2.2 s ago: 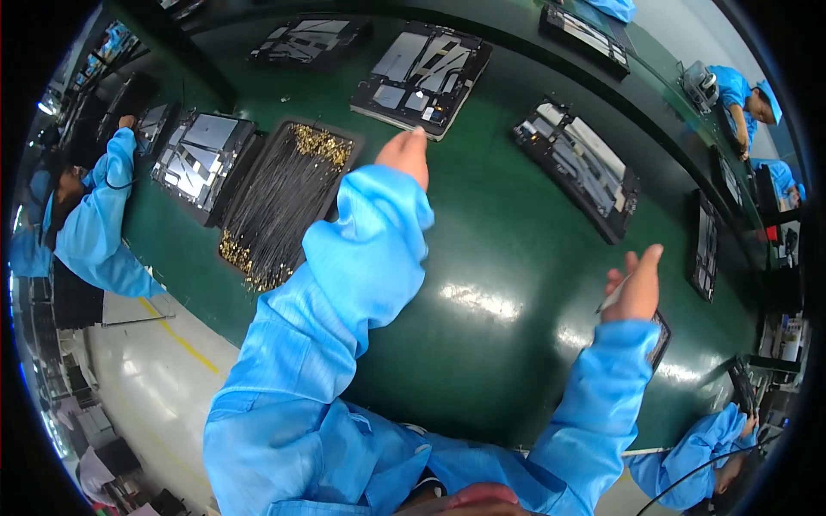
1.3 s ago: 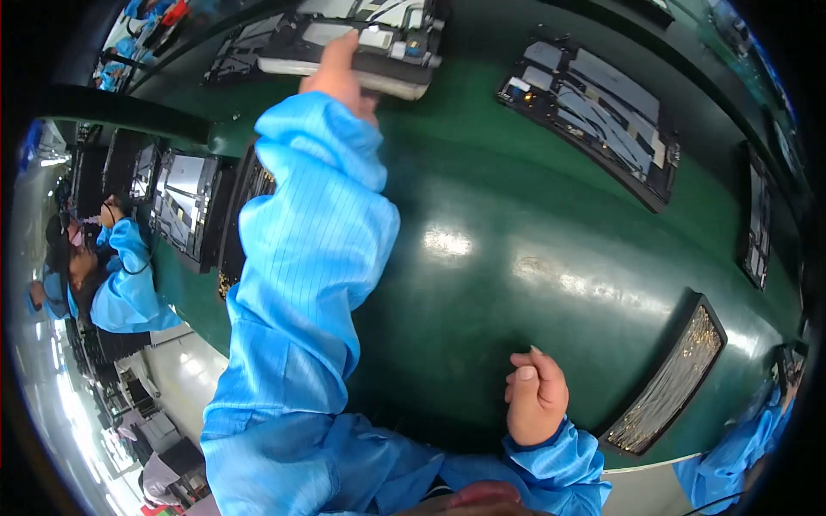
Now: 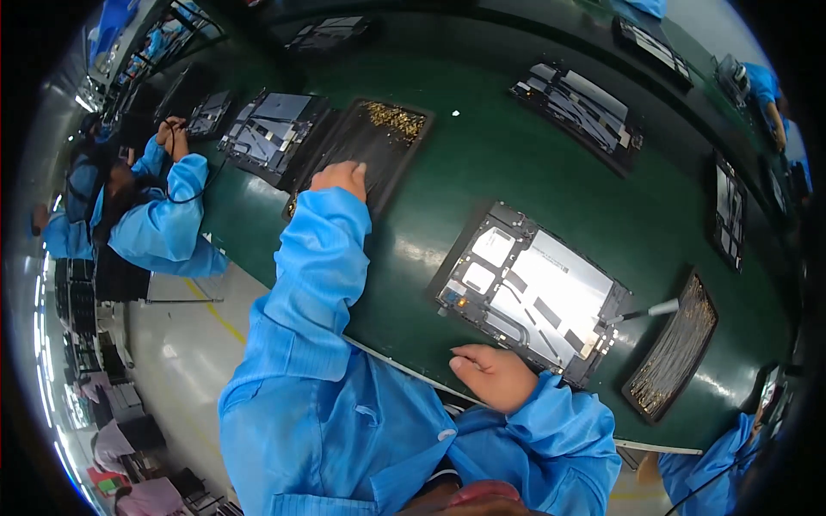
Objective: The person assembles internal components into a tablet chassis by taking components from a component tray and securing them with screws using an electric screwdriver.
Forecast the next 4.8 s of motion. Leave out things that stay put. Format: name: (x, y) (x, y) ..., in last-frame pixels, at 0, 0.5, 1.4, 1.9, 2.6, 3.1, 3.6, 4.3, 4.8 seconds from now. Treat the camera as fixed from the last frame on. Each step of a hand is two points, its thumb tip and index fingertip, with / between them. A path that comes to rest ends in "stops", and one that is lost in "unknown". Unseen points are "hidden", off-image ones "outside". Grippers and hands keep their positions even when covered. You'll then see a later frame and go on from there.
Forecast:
small white pointed tool: hidden hidden hidden hidden hidden (537, 344) (523, 331) stops
thin black cable with gold ends: hidden hidden hidden hidden (490, 351) (419, 303) (420, 302) (434, 293) (462, 321)
left hand: (363, 166)/(352, 163) (368, 179)/(360, 176) (361, 196)/(356, 183) (433, 260)/(438, 251) (464, 351)/(478, 339) (482, 328)/(493, 319) (478, 328)/(491, 320) (427, 276)/(430, 282) (458, 334)/(457, 323)
right hand: (456, 366)/(455, 356) (479, 345)/(472, 343) (477, 345)/(471, 341) (493, 337)/(481, 328) (503, 358)/(491, 356) (568, 314)/(562, 298) (541, 324)/(545, 310) (542, 301)/(542, 288) (539, 286)/(535, 269)

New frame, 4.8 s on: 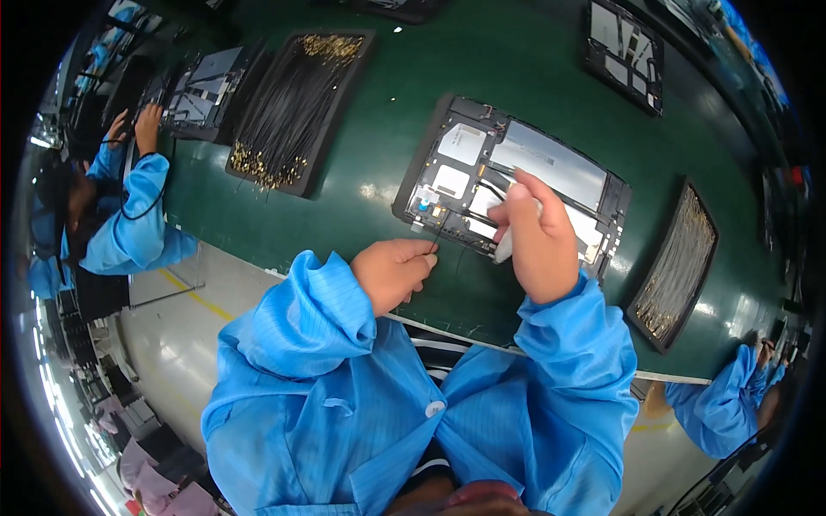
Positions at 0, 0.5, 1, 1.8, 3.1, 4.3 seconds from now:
small white pointed tool: (505, 245) hidden hidden (518, 336) (563, 276) (595, 307)
thin black cable with gold ends: (436, 249) (423, 204) (469, 155) stops
thin gray cable with gold ends: hidden hidden hidden (413, 242) (517, 264) hidden
left hand: (433, 264)/(432, 253) (403, 235)/(409, 246) (397, 219)/(401, 237) (457, 319)/(483, 300) (504, 267)/(515, 256) (416, 167)/(406, 154)
right hand: (517, 194)/(510, 178) (449, 205)/(451, 208) (655, 311)/(654, 313) (484, 348)/(482, 342) (595, 283)/(600, 260) (618, 263)/(611, 256)

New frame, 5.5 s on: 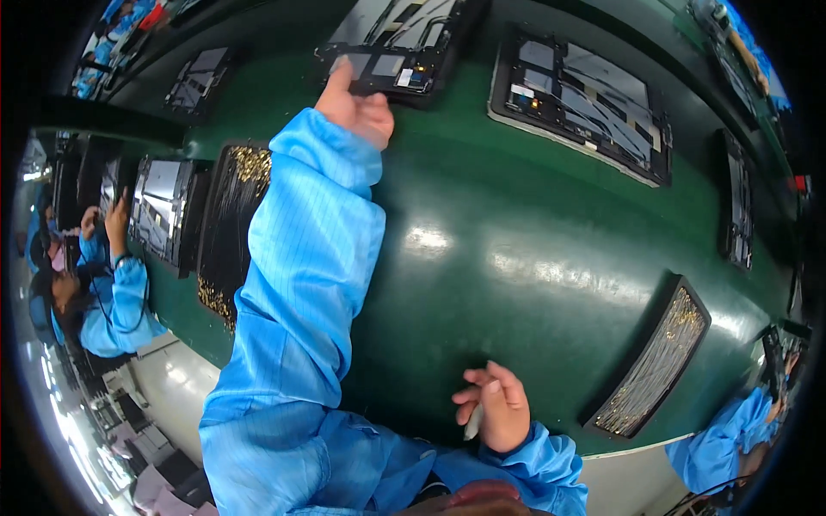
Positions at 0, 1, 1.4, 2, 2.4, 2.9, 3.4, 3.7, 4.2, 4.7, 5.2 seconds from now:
open tablet chassis with silver panels: (394, 39) (483, 362) stops
small white pointed tool: (474, 421) hidden hidden (449, 465) (475, 434) (465, 407) (467, 402) (452, 410) (465, 398) (477, 386) (462, 396)
thin black cable with gold ends: hidden hidden hidden (417, 420) (341, 377) (339, 374) (339, 370) (339, 369) (338, 370) (368, 336) (423, 379)
left hand: (346, 60)/(363, 71) (320, 301)/(306, 282) (308, 281)/(302, 270) (397, 425)/(405, 420) (417, 384)/(422, 379) (417, 384)/(425, 379) (416, 383)/(425, 379) (415, 382)/(424, 378) (409, 388)/(421, 379) (350, 340)/(355, 329) (403, 395)/(406, 369)
right hand: (493, 382)/(487, 357) (412, 433)/(405, 414) (402, 422)/(395, 407) (422, 432)/(414, 425) (501, 404)/(496, 362) (499, 409)/(502, 376) (501, 406)/(501, 375) (475, 408)/(471, 388) (423, 407)/(431, 397) (513, 371)/(501, 346) (471, 365)/(466, 332)

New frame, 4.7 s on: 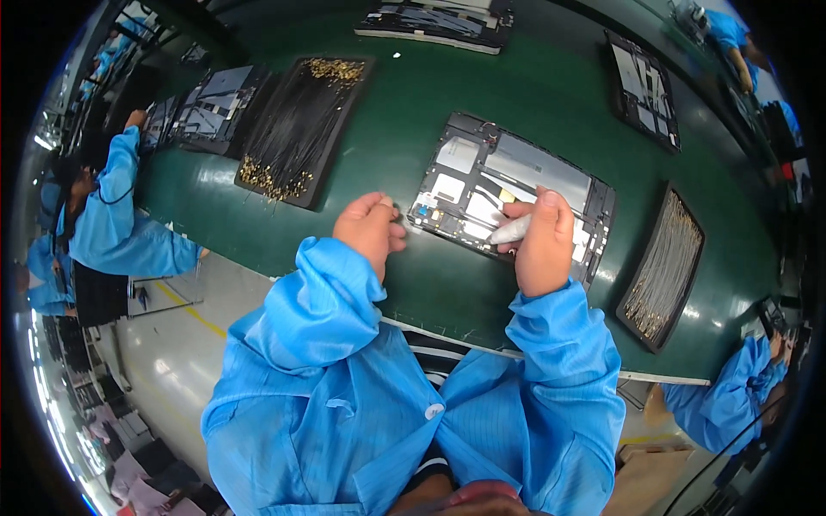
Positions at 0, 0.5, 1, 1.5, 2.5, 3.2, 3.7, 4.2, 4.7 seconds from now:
small white pointed tool: (511, 231) (497, 247) hidden hidden (535, 345) (569, 290) (554, 266) (572, 285) (586, 300)
thin black cable with gold ends: (400, 217) (453, 254) (416, 213) (439, 181) hidden hidden hidden hidden hidden
thin gray cable with gold ends: hidden hidden hidden hidden (449, 272) (517, 261) (422, 227) (420, 224) hidden
left hand: (389, 199)/(391, 201) (434, 266)/(434, 254) (412, 243)/(415, 241) (407, 230)/(411, 239) (480, 354)/(505, 324) (498, 266)/(509, 256) (493, 264)/(506, 254) (492, 263)/(506, 253) (421, 169)/(413, 161)
right hand: (543, 196)/(527, 190) (506, 192)/(495, 184) (457, 194)/(457, 198) (638, 297)/(649, 296) (508, 358)/(504, 304) (606, 254)/(602, 244) (582, 264)/(588, 248) (551, 248)/(555, 240) (606, 250)/(602, 247)

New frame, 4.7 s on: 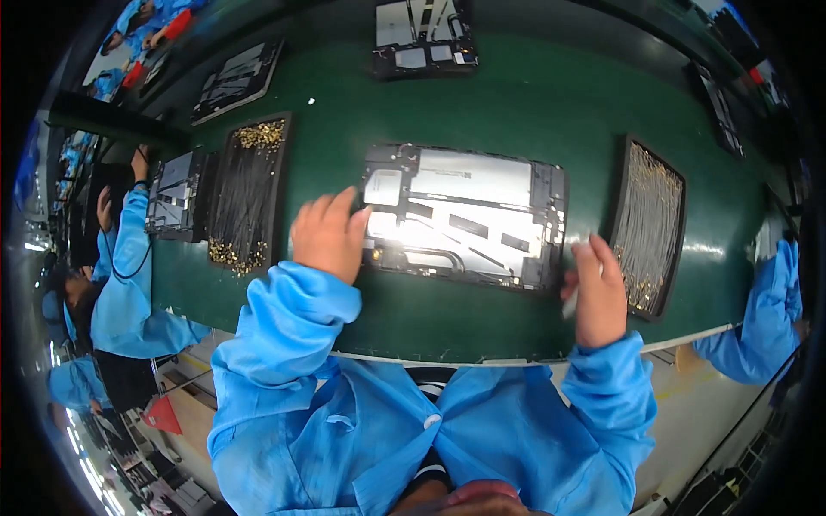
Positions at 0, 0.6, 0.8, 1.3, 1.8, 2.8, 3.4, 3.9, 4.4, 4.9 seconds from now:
open tablet chassis with silver panels: (462, 215) (514, 132) (551, 107) (492, 16) stops
open tablet chassis with silver panels: (423, 35) (423, 35) (423, 35) (388, 45) (365, 31) (474, 239) (466, 234) stops
small white pointed tool: (570, 301) (642, 233) (664, 209) (606, 143) (518, 301) hidden hidden hidden (469, 368) (475, 331)
thin black cable with gold ends: hidden hidden hidden hidden hidden hidden hidden hidden (437, 329) (337, 305)
left hand: (369, 213)/(361, 205) (383, 147)/(391, 157) (398, 126)/(401, 143) (350, 55)/(368, 85) (329, 57)/(333, 64) (369, 181)/(354, 163) (255, 193)/(254, 200) (321, 272)/(315, 266) (424, 340)/(425, 325) (416, 304)/(419, 293)
right hand: (581, 246)/(579, 238) (620, 165)/(604, 187) (656, 140)/(641, 153) (611, 87)/(606, 100) (509, 259)/(503, 256) (431, 367)/(427, 352) (430, 349)/(430, 341) (420, 297)/(412, 269) (444, 318)/(432, 331) (470, 282)/(460, 274)

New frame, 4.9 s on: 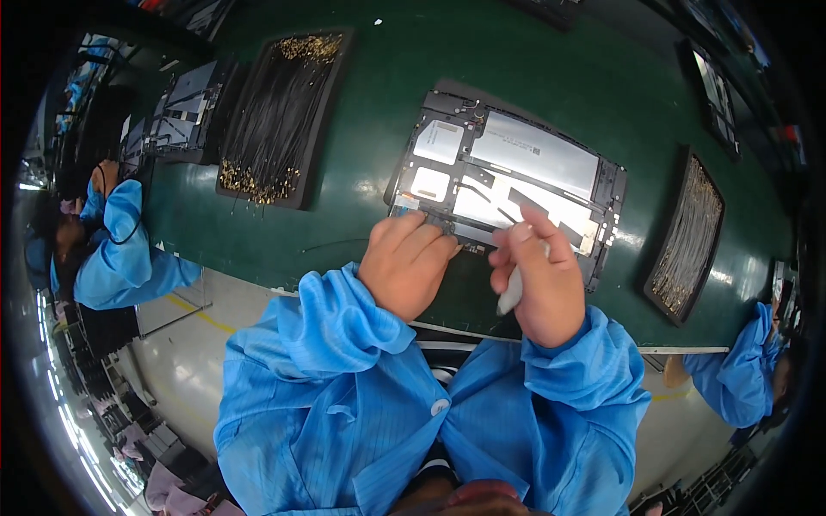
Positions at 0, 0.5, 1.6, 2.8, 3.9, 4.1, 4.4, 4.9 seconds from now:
small white pointed tool: (511, 289) (501, 244) (497, 229) hidden hidden hidden hidden (572, 309)
thin black cable with gold ends: (355, 241) hidden (378, 214) (417, 211) hidden hidden hidden (451, 135)
thin gray cable with gold ends: hidden hidden hidden hidden hidden (700, 279) (636, 271) (413, 247)
right hand: (517, 232)/(501, 225) (539, 230)/(522, 209) (524, 188)/(506, 180) (414, 195)/(411, 197) (687, 288)/(677, 294) (692, 296)/(684, 300) (650, 301)/(645, 292) (584, 258)/(569, 248)

